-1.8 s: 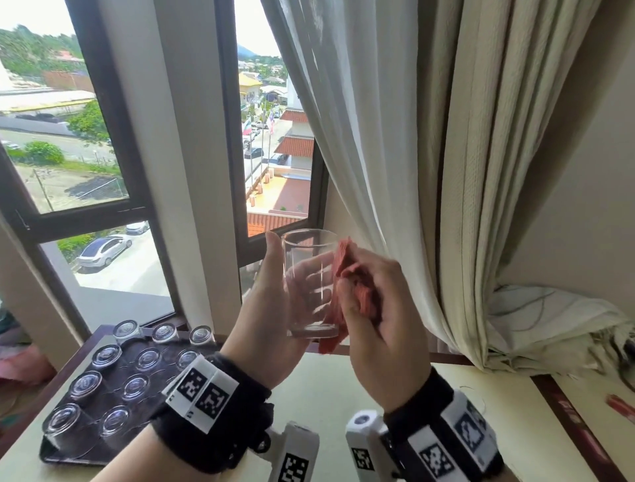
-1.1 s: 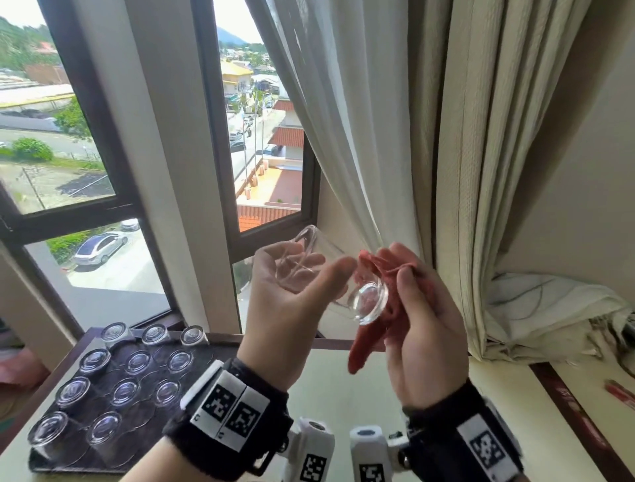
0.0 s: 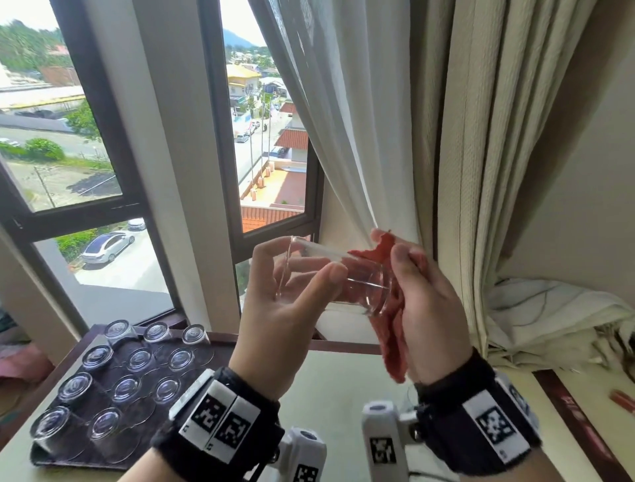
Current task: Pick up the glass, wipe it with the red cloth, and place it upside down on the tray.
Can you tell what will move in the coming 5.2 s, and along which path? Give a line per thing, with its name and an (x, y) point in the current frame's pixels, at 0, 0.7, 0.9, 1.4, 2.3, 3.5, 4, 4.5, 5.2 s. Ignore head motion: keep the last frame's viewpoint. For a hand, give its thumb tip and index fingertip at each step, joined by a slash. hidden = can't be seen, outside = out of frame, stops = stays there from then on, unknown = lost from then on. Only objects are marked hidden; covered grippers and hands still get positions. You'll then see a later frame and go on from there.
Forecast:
clear drinking glass: (332, 277) (377, 313) (372, 342) (358, 366) (296, 303) (259, 280) (262, 275) (259, 279) (250, 288)
red cloth: (389, 303) (407, 305) (412, 339) (424, 374) (335, 342) (263, 298) (260, 314) (269, 305) (256, 306)
left hand: (340, 270)/(307, 251) (400, 312)/(377, 323) (384, 330)/(383, 352) (361, 327)/(359, 335) (277, 269)/(309, 271) (220, 241)/(280, 246) (224, 238)/(279, 260) (231, 234)/(273, 265) (238, 254)/(263, 259)
right hand: (397, 249)/(374, 246) (408, 276)/(408, 255) (413, 305)/(411, 301) (438, 341)/(417, 341) (328, 359)/(336, 316) (263, 363)/(234, 312) (235, 336)/(233, 263) (303, 360)/(257, 292) (238, 344)/(236, 280)

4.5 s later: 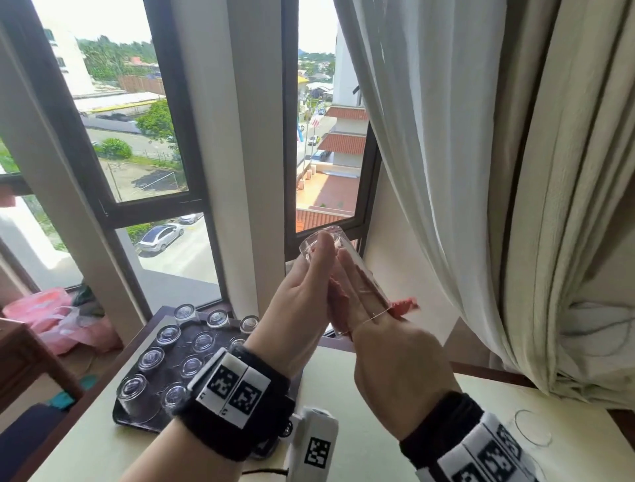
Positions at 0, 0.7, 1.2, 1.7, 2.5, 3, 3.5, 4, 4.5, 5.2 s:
clear drinking glass: (345, 277) (335, 286) (340, 278) (350, 294) (345, 309) (346, 308) (354, 310) (354, 335) (361, 333) (300, 327)
red cloth: (347, 303) (337, 303) (345, 301) (358, 303) (347, 316) (358, 317) (387, 330) (395, 349) (404, 355) (296, 335)
left hand: (329, 233)/(353, 265) (330, 252)/(342, 258) (316, 260)/(325, 246) (319, 261)/(340, 273) (335, 281)/(336, 295) (327, 282)/(345, 276) (342, 304)/(349, 272) (351, 303)/(369, 309) (358, 322)/(353, 292) (271, 319)/(277, 288)
right hand: (376, 359)/(338, 289) (318, 337)/(320, 277) (342, 292)/(332, 290) (331, 320)/(340, 304) (363, 350)/(325, 291) (325, 355)/(328, 284) (397, 315)/(360, 297) (373, 367)/(375, 339) (422, 376)/(385, 345) (307, 319)/(283, 309)

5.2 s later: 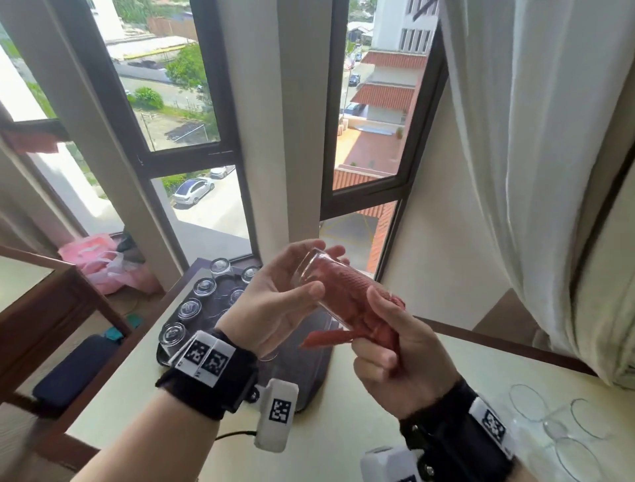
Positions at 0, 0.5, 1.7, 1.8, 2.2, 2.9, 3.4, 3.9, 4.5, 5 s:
clear drinking glass: (345, 293) (269, 322) (258, 363) (258, 361) (245, 359) stops
clear drinking glass: (520, 408) (520, 408) (520, 408) (520, 408) (520, 408) (523, 408) (535, 411) (579, 367) (634, 370) outside
red cloth: (355, 308) (346, 369) (382, 438) (402, 446) outside outside outside outside outside outside
left hand: (325, 286)/(328, 250) (274, 325)/(254, 291) (268, 377)/(257, 344) (270, 380)/(255, 347) (353, 380)/(319, 345) (542, 434)/(518, 379) (559, 426)/(510, 380) (603, 340)/(546, 323) outside/(601, 312) outside
right hand: (368, 290)/(340, 276) (319, 361)/(331, 369) (357, 429)/(367, 439) (377, 431)/(386, 441) outside outside outside outside outside outside

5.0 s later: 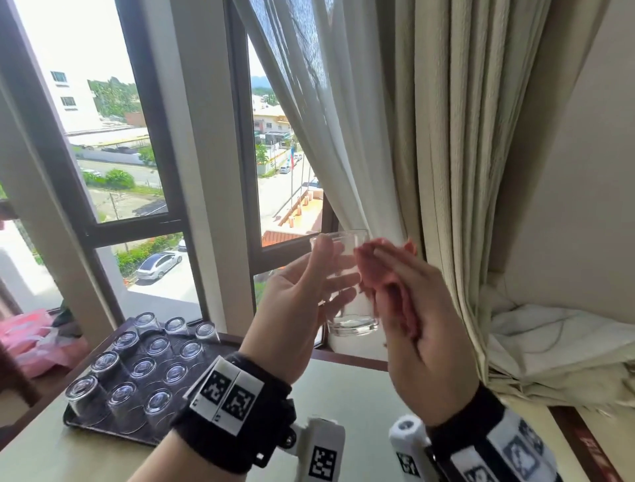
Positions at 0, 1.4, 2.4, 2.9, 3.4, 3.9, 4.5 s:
clear drinking glass: (346, 283) (292, 253) (284, 245) (274, 240) (284, 242) (284, 240) (282, 247)
red cloth: (389, 283) (305, 294) (291, 285) (280, 281) (278, 267) (282, 265) (294, 279)
left hand: (325, 241)/(350, 253) (266, 208)/(305, 228) (259, 203)/(302, 228) (248, 196)/(299, 223) (259, 203)/(304, 234) (257, 207)/(303, 229) (254, 204)/(300, 229)
right hand: (384, 293)/(374, 254) (305, 304)/(299, 272) (290, 297)/(290, 266) (280, 294)/(280, 262) (280, 281)/(279, 253) (282, 276)/(283, 248) (291, 286)/(292, 259)

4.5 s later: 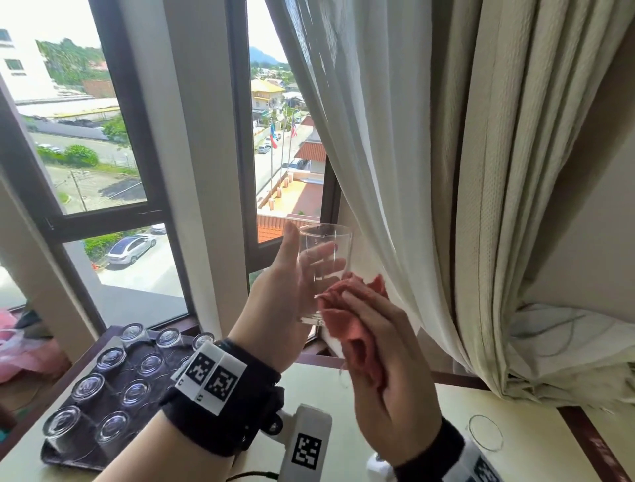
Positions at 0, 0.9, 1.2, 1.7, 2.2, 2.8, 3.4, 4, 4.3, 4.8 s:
clear drinking glass: (323, 273) (327, 264) (334, 274) (333, 273) (338, 276) (336, 273) (323, 265) (328, 269) (338, 277) (330, 275)
red cloth: (352, 323) (335, 316) (376, 260) (362, 260) (369, 265) (362, 263) (335, 297) (349, 324) (368, 258) (356, 267)
left hand: (291, 222)/(340, 248) (303, 230)/(347, 263) (304, 226)/(361, 260) (301, 227)/(360, 260) (304, 234)/(362, 255) (314, 224)/(363, 258) (304, 232)/(345, 254) (301, 222)/(340, 245) (316, 229)/(356, 249) (309, 225)/(354, 247)
right hand: (350, 334)/(345, 295) (338, 330)/(333, 288) (370, 270)/(373, 230) (360, 273)/(357, 232) (365, 272)/(367, 236) (363, 276)/(364, 235) (339, 311)/(336, 272) (353, 340)/(346, 299) (365, 270)/(368, 232) (354, 279)/(357, 239)

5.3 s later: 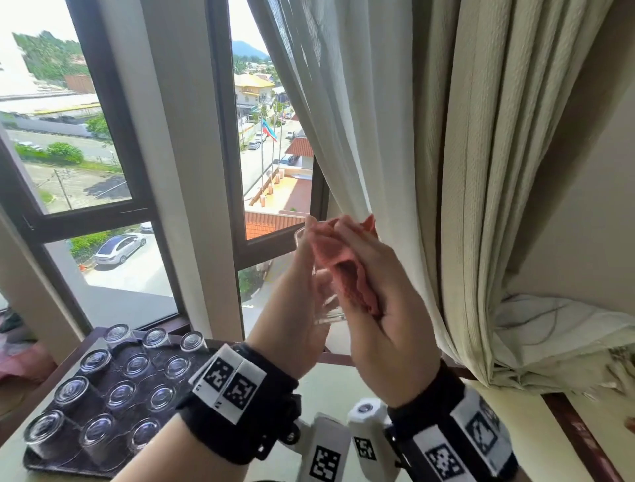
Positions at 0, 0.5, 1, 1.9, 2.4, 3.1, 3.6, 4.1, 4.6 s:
clear drinking glass: (321, 275) (330, 277) (329, 279) (343, 286) (346, 290) (366, 286) (345, 292) (348, 297) (351, 296)
red cloth: (341, 260) (346, 259) (352, 270) (380, 262) (378, 264) (419, 292) (385, 291) (383, 292) (390, 291)
left hand: (313, 239)/(353, 258) (315, 231)/(354, 257) (319, 230)/(354, 252) (317, 233)/(352, 246) (319, 237)/(358, 259) (361, 285)/(341, 264) (336, 291)/(324, 274) (342, 287)/(322, 274) (347, 287)/(329, 276)
right hand: (342, 275)/(342, 235) (348, 274)/(348, 233) (348, 284)/(348, 245) (370, 272)/(372, 239) (371, 276)/(375, 237) (430, 277)/(424, 259) (406, 266)/(387, 261) (399, 266)/(382, 265) (401, 261)/(379, 266)

